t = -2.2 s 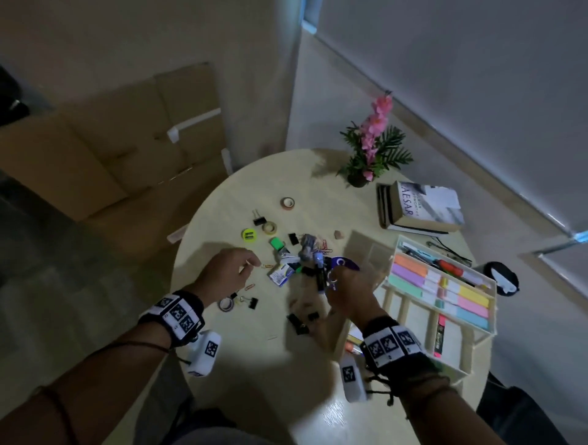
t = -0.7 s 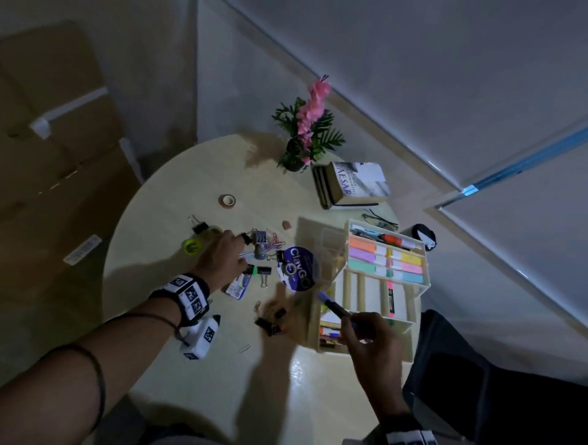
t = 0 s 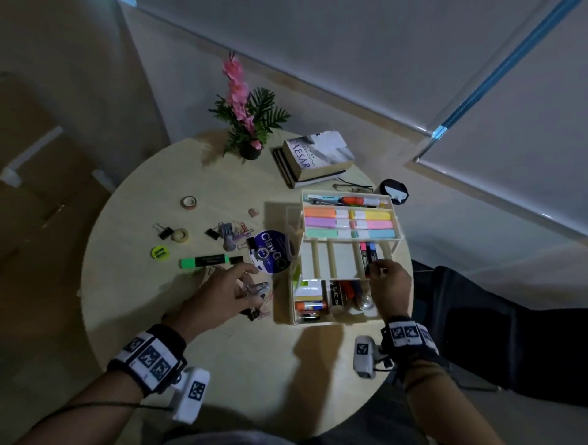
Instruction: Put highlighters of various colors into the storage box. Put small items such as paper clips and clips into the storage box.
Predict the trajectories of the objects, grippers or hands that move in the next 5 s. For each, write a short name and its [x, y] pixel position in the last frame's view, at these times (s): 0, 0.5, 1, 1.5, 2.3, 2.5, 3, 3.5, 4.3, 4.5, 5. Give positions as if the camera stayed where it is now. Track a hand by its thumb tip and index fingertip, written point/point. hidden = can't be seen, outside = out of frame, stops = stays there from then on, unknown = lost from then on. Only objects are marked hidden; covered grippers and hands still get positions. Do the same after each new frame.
green highlighter: [204, 261] [204, 261] [204, 261] [204, 261] [204, 261] [204, 261] [204, 261] [199, 262] [245, 289] [285, 300] [393, 287]
small clear plastic case: [256, 289] [342, 305] [351, 313] hidden hidden hidden hidden hidden hidden hidden [342, 315]
round neon yellow sharpener: [160, 252] [160, 252] [160, 252] [160, 252] [160, 252] [160, 252] [160, 252] [160, 252] [180, 256] [225, 262] [343, 268]
left hand: [260, 300]/[258, 277] [339, 312]/[336, 305] [349, 310]/[345, 313] [342, 315]/[345, 309] [334, 319]/[341, 311] [328, 314]/[336, 303] [182, 307]/[189, 296] [148, 315]/[156, 305] [185, 260]/[177, 254] [228, 267]/[222, 263] [343, 276]/[343, 270]
right hand: [374, 269]/[370, 269] [383, 310]/[384, 306] [366, 321]/[357, 314] [342, 317]/[342, 303] [339, 315]/[340, 315] [340, 308]/[342, 308] [244, 306]/[247, 302] [197, 270]/[197, 257] [245, 291]/[241, 300] [289, 298]/[284, 306] [402, 295]/[396, 286]

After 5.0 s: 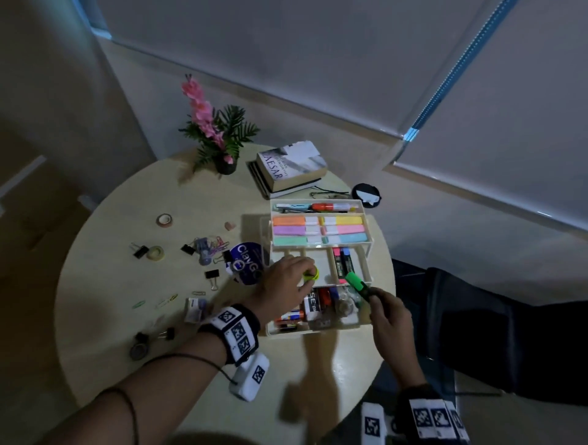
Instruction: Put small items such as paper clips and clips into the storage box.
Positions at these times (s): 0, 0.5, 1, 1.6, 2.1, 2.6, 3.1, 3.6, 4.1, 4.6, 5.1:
green highlighter: [365, 291] [386, 282] [358, 264] stops
round neon yellow sharpener: [312, 274] [318, 259] [315, 256] stops
small white and blue box: [195, 309] [195, 309] [195, 309] [195, 309] [193, 311] [199, 318] [267, 299] [315, 266] stops
gray-blue correction tape: [203, 250] [203, 250] [203, 250] [203, 250] [203, 250] [203, 250] [201, 254] [199, 258] [246, 284] [343, 267] [330, 259]
left hand: [311, 282]/[311, 277] [308, 276]/[314, 278] [328, 279]/[319, 261] [271, 306]/[276, 288] [135, 351]/[146, 344] [157, 297]/[162, 287] [201, 258]/[212, 246] [203, 271]/[199, 248] [255, 304]/[249, 270] [333, 294]/[334, 261] [314, 304]/[320, 267]
right hand: [373, 298]/[367, 290] [389, 286]/[394, 279] [359, 276]/[364, 270] [357, 292]/[356, 276] [209, 322]/[193, 303] [199, 328]/[193, 316] [268, 314]/[264, 300] [317, 276]/[310, 268] [314, 279]/[312, 270] [346, 272]/[342, 282] [327, 274]/[330, 273]

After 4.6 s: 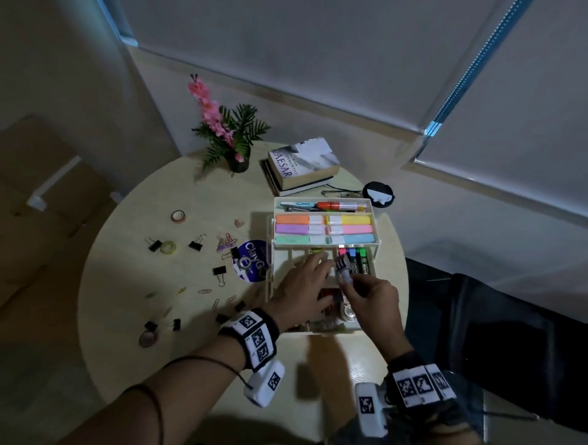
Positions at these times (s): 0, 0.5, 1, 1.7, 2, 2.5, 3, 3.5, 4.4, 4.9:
gray-blue correction tape: [344, 269] [334, 259] stops
red and white tape roll: [178, 217] [178, 217] [178, 217] [178, 217] [178, 217] [181, 218] [164, 239] [179, 251] [172, 245] [286, 277]
yellow tape roll: [168, 247] [168, 247] [168, 247] [168, 247] [168, 247] [168, 247] hidden hidden [161, 255] [273, 290]
purple tape roll: [148, 339] [148, 339] [148, 339] [148, 339] [148, 339] [148, 339] [148, 339] [148, 339] [123, 324] [231, 278]
left hand: [333, 296]/[335, 262] [314, 305]/[322, 267] [307, 309]/[314, 274] [140, 309]/[141, 296] [129, 316]/[138, 300] [131, 323]/[136, 300] [132, 327]/[134, 307] [139, 352]/[144, 342] [119, 333]/[121, 331] [229, 284]/[230, 281]
right hand: [346, 274]/[341, 284] [329, 275]/[332, 274] [338, 274]/[332, 259] [211, 305]/[208, 300] [183, 266]/[183, 252] [184, 231]/[175, 226] [167, 252]/[159, 248] [180, 262]/[177, 258] [162, 261]/[165, 257] [276, 304]/[273, 294]

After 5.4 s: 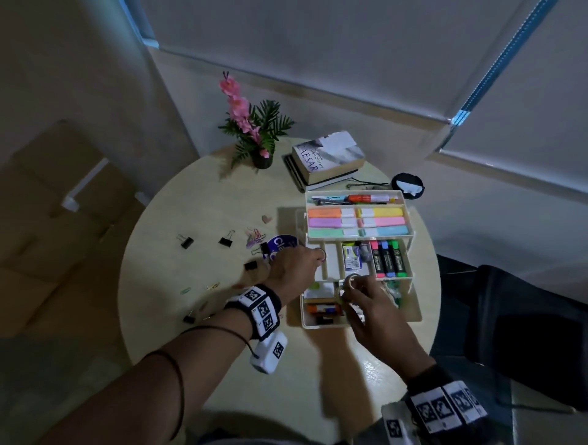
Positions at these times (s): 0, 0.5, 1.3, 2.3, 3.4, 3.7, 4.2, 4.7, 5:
red and white tape roll: [353, 281] [330, 266] [323, 248] [315, 254] stops
purple tape roll: [295, 259] [316, 247] hidden hidden [316, 244] [316, 244] [316, 244] hidden hidden
black binder clip: [256, 313] [256, 313] [256, 313] [256, 313] [256, 313] [256, 313] [256, 313] [240, 316] [235, 321]
left hand: [319, 256]/[321, 261] [311, 253]/[315, 246] [258, 262]/[259, 255] [267, 261]/[268, 254] [308, 283]/[313, 265] [263, 305]/[266, 290] [177, 336]/[177, 307] [180, 329]/[182, 307] [181, 326]/[185, 309]
right hand: [347, 307]/[342, 297] [335, 291]/[326, 284] [319, 265]/[317, 262] [314, 274]/[308, 272] [346, 312]/[344, 316] [338, 307]/[337, 313] [265, 329]/[262, 318] [253, 325]/[240, 304] [251, 323]/[246, 306]

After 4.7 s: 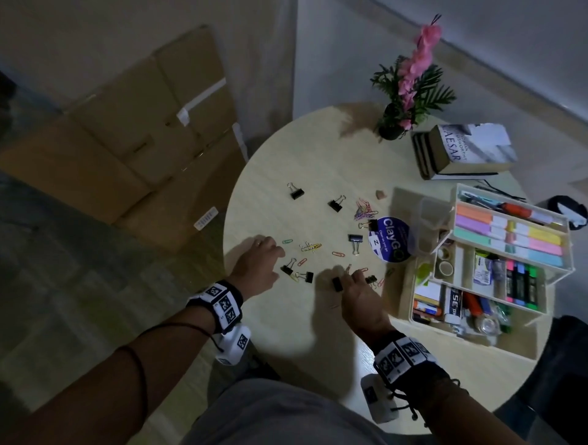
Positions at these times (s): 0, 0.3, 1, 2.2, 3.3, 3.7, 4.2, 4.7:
small pink eraser: [380, 195] [380, 195] [380, 195] hidden [480, 286] stops
small whitish eraser: hidden hidden hidden [449, 314] hidden hidden hidden [496, 289]
black binder clip: [337, 284] [332, 288] [330, 306] [322, 295] stops
left hand: [277, 276]/[282, 255] [280, 274]/[286, 259] [329, 312]/[336, 301] [378, 200]/[386, 199] [492, 290]/[491, 288] [501, 292]/[492, 290] [492, 295]/[482, 292] [406, 282]/[410, 279]
right hand: [351, 298]/[341, 273] [349, 295]/[346, 277] [369, 314]/[364, 309] [453, 334]/[452, 319] [484, 307]/[483, 290] [510, 311]/[511, 295] [507, 313]/[509, 297] [438, 315]/[431, 308]

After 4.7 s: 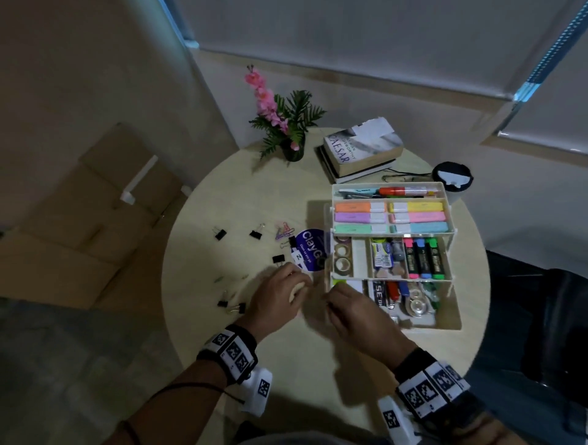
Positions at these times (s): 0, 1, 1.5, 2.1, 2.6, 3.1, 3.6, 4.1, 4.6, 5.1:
black binder clip: [255, 234] [255, 234] [255, 234] [255, 234] [255, 234] [252, 260] [303, 295] [431, 307] hidden hidden
black binder clip: [278, 259] [278, 259] [278, 259] [282, 262] [285, 273] [428, 310] hidden hidden hidden hidden
black binder clip: [293, 241] [302, 255] hidden hidden hidden hidden hidden hidden hidden hidden
left hand: [305, 288]/[309, 284] [211, 251]/[223, 232] [226, 237]/[228, 232] [253, 243]/[243, 228] [258, 237]/[250, 236] [257, 266]/[256, 260] [310, 305]/[307, 295] [443, 317]/[437, 308] [448, 302]/[437, 309] [404, 320]/[408, 313]
right hand: [331, 312]/[325, 307] [292, 257]/[296, 257] [274, 257]/[284, 261] [271, 260]/[292, 265] [278, 279]/[289, 275] [415, 316]/[435, 314] [418, 313]/[430, 311] [459, 343]/[456, 329] [458, 346]/[453, 327] [409, 323]/[410, 320]

